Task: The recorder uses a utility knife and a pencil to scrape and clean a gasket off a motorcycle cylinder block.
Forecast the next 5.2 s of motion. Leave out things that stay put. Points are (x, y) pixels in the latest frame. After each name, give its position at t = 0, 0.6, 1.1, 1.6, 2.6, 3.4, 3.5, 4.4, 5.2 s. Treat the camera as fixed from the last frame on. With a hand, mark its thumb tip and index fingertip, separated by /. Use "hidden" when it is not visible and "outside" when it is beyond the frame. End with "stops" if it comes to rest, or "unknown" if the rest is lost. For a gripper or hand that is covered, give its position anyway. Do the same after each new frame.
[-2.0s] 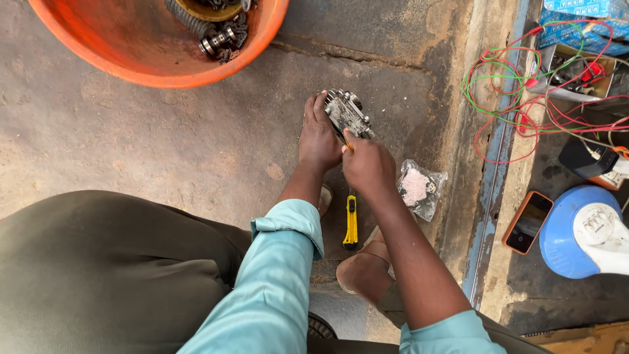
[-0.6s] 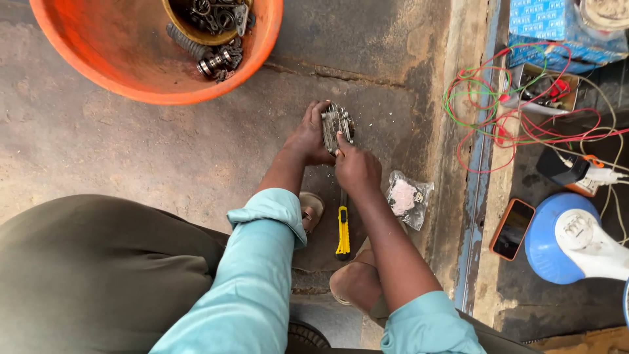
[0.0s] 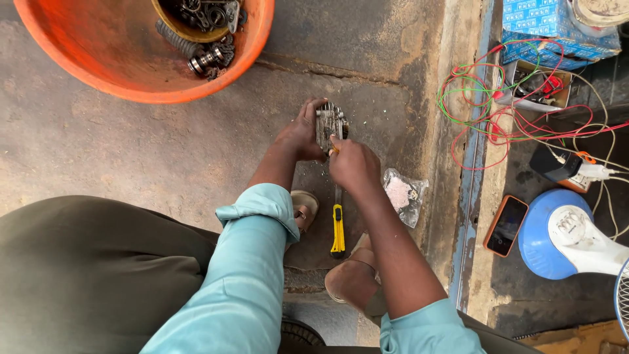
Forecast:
finned metal cylinder block: (330, 127) (332, 126) (339, 133) (337, 131) (338, 121) (338, 126) (336, 127) (342, 135) (338, 137)
thin orange pencil-like scraper blade: (335, 148) (336, 149) (353, 149) (347, 144) hidden hidden hidden (355, 155) (348, 160)
left hand: (323, 163)/(324, 99) (328, 161)/(324, 98) (327, 168)/(332, 96) (330, 160)/(322, 100) (337, 137)/(325, 95) (327, 147)/(326, 100) (324, 150)/(343, 117) (326, 155)/(328, 104) (329, 171)/(334, 96)
right hand: (333, 150)/(332, 133) (334, 151)/(335, 133) (346, 163)/(348, 138) (347, 159)/(349, 137) (347, 150)/(351, 132) (345, 156)/(349, 126) (346, 151)/(348, 122) (359, 161)/(354, 142) (346, 170)/(346, 148)

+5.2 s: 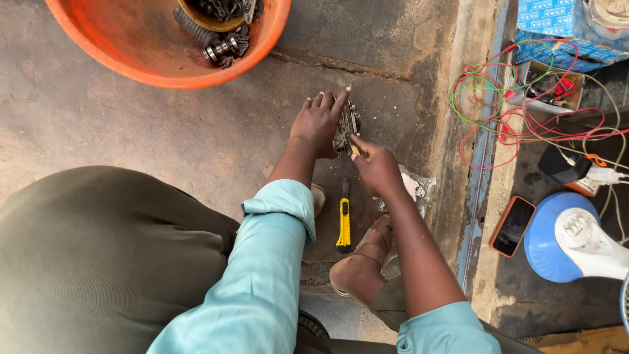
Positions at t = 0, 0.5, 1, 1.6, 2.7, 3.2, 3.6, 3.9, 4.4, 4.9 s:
finned metal cylinder block: (346, 127) (346, 122) (347, 122) (348, 123) (348, 122) (351, 121) (349, 114) (349, 113) (352, 111) (355, 113)
thin orange pencil-like scraper blade: (355, 150) (352, 155) hidden hidden hidden (439, 112) (419, 111) (405, 97) (402, 96) (396, 101)
left hand: (335, 160)/(343, 86) (337, 157)/(335, 92) (338, 160)/(335, 92) (339, 160)/(338, 96) (337, 158)/(335, 98) (360, 151)/(334, 85) (340, 135)/(335, 97) (344, 136)/(343, 94) (347, 132)/(338, 99) (348, 131)/(341, 102)
right hand: (352, 160)/(353, 138) (346, 161)/(349, 136) (345, 156)/(348, 132) (343, 161)/(347, 136) (351, 145)/(352, 127) (431, 118)/(431, 114) (398, 115)/(394, 110) (380, 99)/(387, 94) (375, 100)/(382, 99) (373, 105)/(381, 103)

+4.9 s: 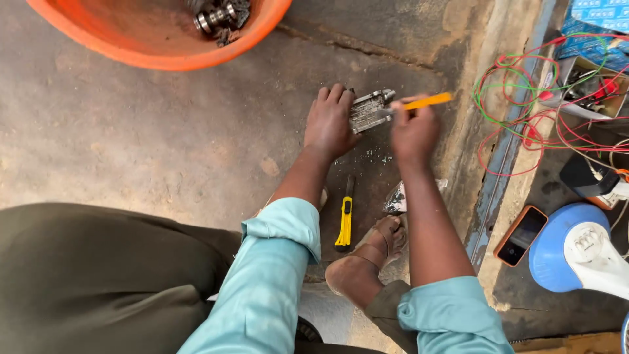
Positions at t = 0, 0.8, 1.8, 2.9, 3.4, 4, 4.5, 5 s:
finned metal cylinder block: (368, 112) (370, 110) (364, 112) (360, 111) (356, 114) (358, 129) (375, 140) (373, 130)
thin orange pencil-like scraper blade: (418, 103) (426, 107) (393, 111) (401, 113) (413, 114) (433, 124) (436, 146) (432, 164)
left hand: (357, 133)/(353, 99) (359, 131)/(356, 95) (354, 138)/(354, 98) (355, 136)/(345, 96) (346, 135)/(339, 104) (345, 143)/(364, 115) (370, 175)/(374, 92) (381, 165)/(362, 96)
right hand: (390, 105)/(400, 104) (397, 100)/(402, 102) (363, 116)/(377, 113) (373, 111)/(386, 114) (378, 108)/(389, 108) (415, 113)/(416, 113) (408, 138)/(416, 136) (411, 144)/(416, 147)

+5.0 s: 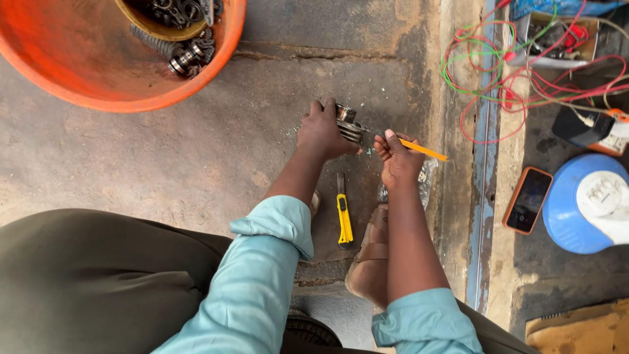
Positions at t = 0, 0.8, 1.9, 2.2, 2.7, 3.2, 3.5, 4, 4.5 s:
finned metal cylinder block: (345, 126) (349, 122) (347, 124) (346, 126) (347, 127) (342, 134) (335, 114) (335, 119) (340, 121)
thin orange pencil-like scraper blade: (413, 147) (399, 143) (403, 136) (396, 140) (398, 143) (343, 117) (345, 115) (351, 125) (359, 128)
left hand: (359, 156)/(328, 99) (358, 152)/(329, 96) (358, 152)/(331, 97) (359, 153)/(328, 98) (358, 156)/(329, 101) (354, 161)/(316, 120) (350, 135)/(296, 85) (353, 150)/(304, 107) (352, 144)/(309, 111)
right hand: (388, 132)/(395, 134) (379, 135)/(379, 133) (370, 124)/(376, 124) (366, 127)/(373, 130) (369, 128)/(376, 131) (363, 141)/(354, 112) (365, 140)/(350, 120) (380, 146)/(362, 132) (388, 143)/(373, 133)

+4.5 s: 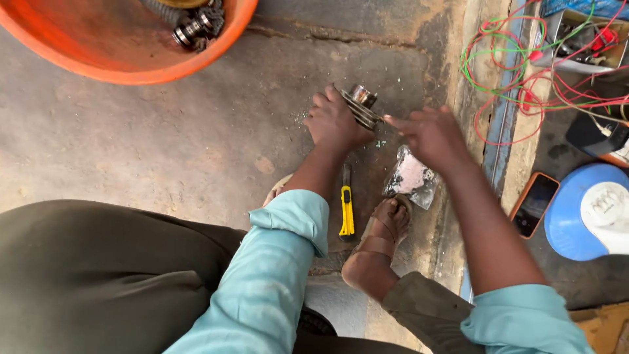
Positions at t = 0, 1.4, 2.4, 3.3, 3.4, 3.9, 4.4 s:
finned metal cylinder block: (359, 107) (336, 125) (330, 110) (338, 121) stops
thin orange pencil-like scraper blade: (377, 117) (399, 129) (413, 118) (382, 97) stops
left hand: (369, 133)/(326, 94) (330, 165)/(309, 95) (318, 140)/(305, 73) (323, 133)/(328, 92) (322, 132)/(328, 91) (324, 148)/(328, 93) (323, 147)/(328, 92)
right hand: (407, 134)/(392, 124) (369, 132)/(371, 128) (387, 118)/(388, 113) (356, 109)/(358, 105) (356, 111)/(358, 107) (354, 115)/(357, 109) (354, 119)/(358, 116)

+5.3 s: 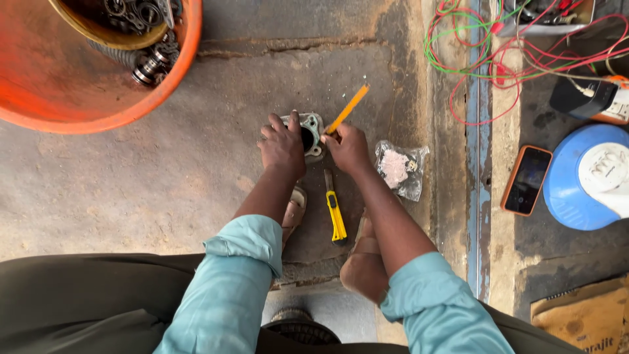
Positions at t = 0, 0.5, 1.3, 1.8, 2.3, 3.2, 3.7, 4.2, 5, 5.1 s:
left hand: (297, 162)/(290, 111) (295, 162)/(291, 111) (296, 170)/(292, 115) (297, 172)/(292, 112) (296, 141)/(293, 111) stops

